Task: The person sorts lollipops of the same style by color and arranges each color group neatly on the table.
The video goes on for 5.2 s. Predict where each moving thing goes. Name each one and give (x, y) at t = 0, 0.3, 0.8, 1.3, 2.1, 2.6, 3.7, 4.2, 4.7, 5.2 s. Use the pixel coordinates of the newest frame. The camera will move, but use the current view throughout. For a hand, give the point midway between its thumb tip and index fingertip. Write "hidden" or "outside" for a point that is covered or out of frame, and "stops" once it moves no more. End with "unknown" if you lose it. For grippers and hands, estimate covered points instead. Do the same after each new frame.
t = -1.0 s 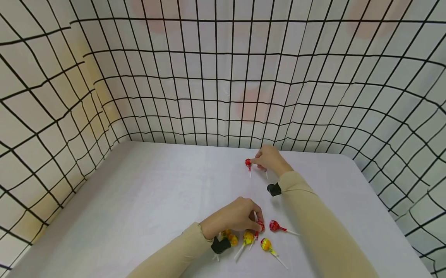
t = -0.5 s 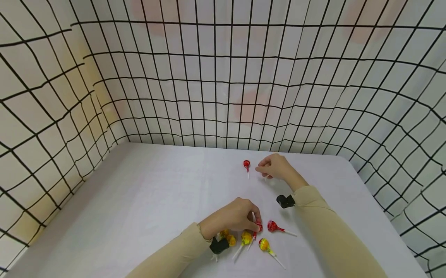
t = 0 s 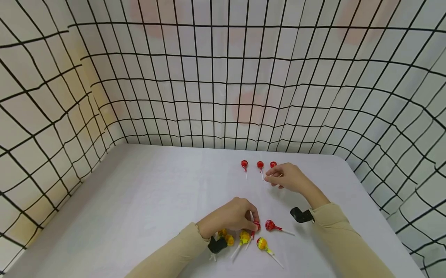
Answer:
red lollipop: (256, 229) (256, 229) (256, 229) (256, 229) (256, 229) (256, 229) (256, 228) (255, 219) (254, 213) (249, 205)
left hand: (260, 227) (260, 226) (260, 226) (260, 226) (260, 227) (260, 226) (261, 224) (259, 217) (258, 211) (254, 203)
right hand: (268, 178) (272, 186) (276, 205) (275, 221) (270, 226) stops

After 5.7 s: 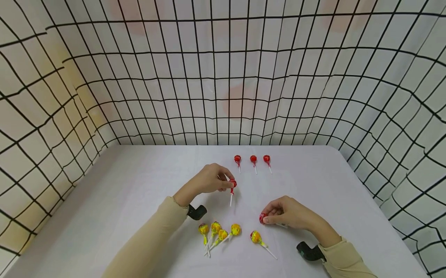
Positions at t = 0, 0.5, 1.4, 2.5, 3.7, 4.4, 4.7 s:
red lollipop: (233, 187) (225, 168) (222, 161) stops
left hand: (237, 185) (230, 167) (224, 158) (226, 159) (221, 158) (216, 174) (213, 187)

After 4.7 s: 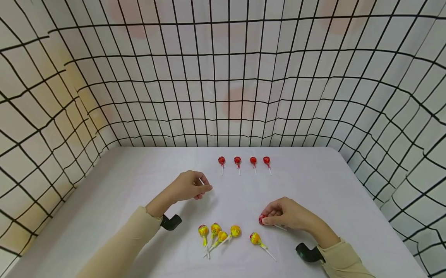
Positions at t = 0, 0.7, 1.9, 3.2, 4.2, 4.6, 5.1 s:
red lollipop: (263, 220) (263, 220) (263, 220) (263, 220) (240, 195) (228, 183) (211, 173)
left hand: (213, 188) (206, 213) (208, 230) stops
right hand: (265, 221) (265, 220) (265, 220) (264, 219) (240, 194) (227, 179) (212, 169)

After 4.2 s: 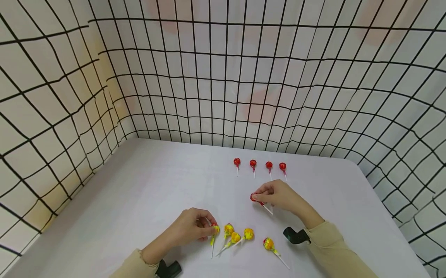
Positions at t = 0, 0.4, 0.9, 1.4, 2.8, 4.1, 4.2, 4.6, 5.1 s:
red lollipop: (256, 198) (244, 185) (228, 173) (224, 170) (222, 167) (222, 163) stops
right hand: (256, 197) (244, 181) (229, 169) (226, 166) (225, 163) (226, 161) (226, 161) (227, 163) (235, 165)

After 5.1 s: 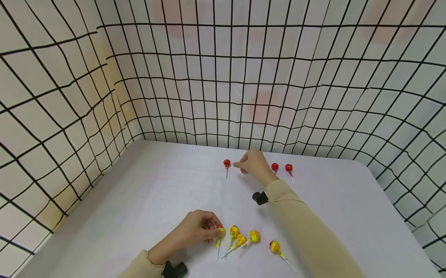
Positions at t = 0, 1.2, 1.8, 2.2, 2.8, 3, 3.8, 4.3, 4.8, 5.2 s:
yellow lollipop: (221, 233) (221, 234) (222, 234) (222, 234) (222, 233) (222, 234) (223, 233) (223, 233) (221, 218) (221, 201)
left hand: (225, 231) (226, 231) (226, 231) (225, 232) (225, 231) (225, 231) (225, 231) (225, 230) (223, 216) (223, 200)
right hand: (241, 166) (271, 212) (282, 238) (281, 248) stops

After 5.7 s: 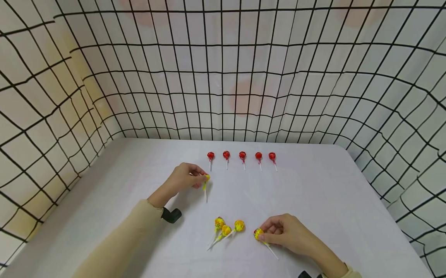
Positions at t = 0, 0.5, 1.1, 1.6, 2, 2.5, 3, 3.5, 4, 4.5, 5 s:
left hand: (210, 178) (212, 177) (212, 177) (212, 176) (209, 176) (209, 178) (215, 191) (222, 206) (223, 218) (225, 224) (224, 225)

